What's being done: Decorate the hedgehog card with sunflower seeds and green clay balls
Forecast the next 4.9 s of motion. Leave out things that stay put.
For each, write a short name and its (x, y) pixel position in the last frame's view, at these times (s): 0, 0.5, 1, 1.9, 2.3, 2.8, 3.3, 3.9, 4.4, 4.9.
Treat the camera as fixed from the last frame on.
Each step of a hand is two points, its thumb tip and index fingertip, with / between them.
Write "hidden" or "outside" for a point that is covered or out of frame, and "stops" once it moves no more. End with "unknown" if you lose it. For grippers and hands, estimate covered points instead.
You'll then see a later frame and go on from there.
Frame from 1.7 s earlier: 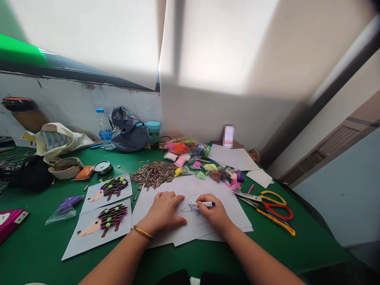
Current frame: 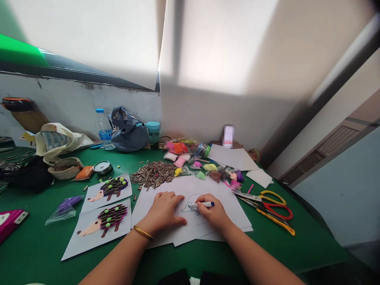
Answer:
white marker with blue end: (202, 204) (204, 204) (198, 210) (199, 209) (199, 209) (200, 209) (200, 208) (215, 195) (216, 194) (202, 198)
right hand: (199, 203)/(196, 204) (199, 203)/(195, 204) (196, 208)/(193, 210) (196, 209)/(193, 211) (197, 207)/(193, 209) (197, 207)/(194, 208) (198, 206)/(194, 209) (212, 192)/(209, 192) (213, 190)/(210, 190) (199, 197)/(196, 199)

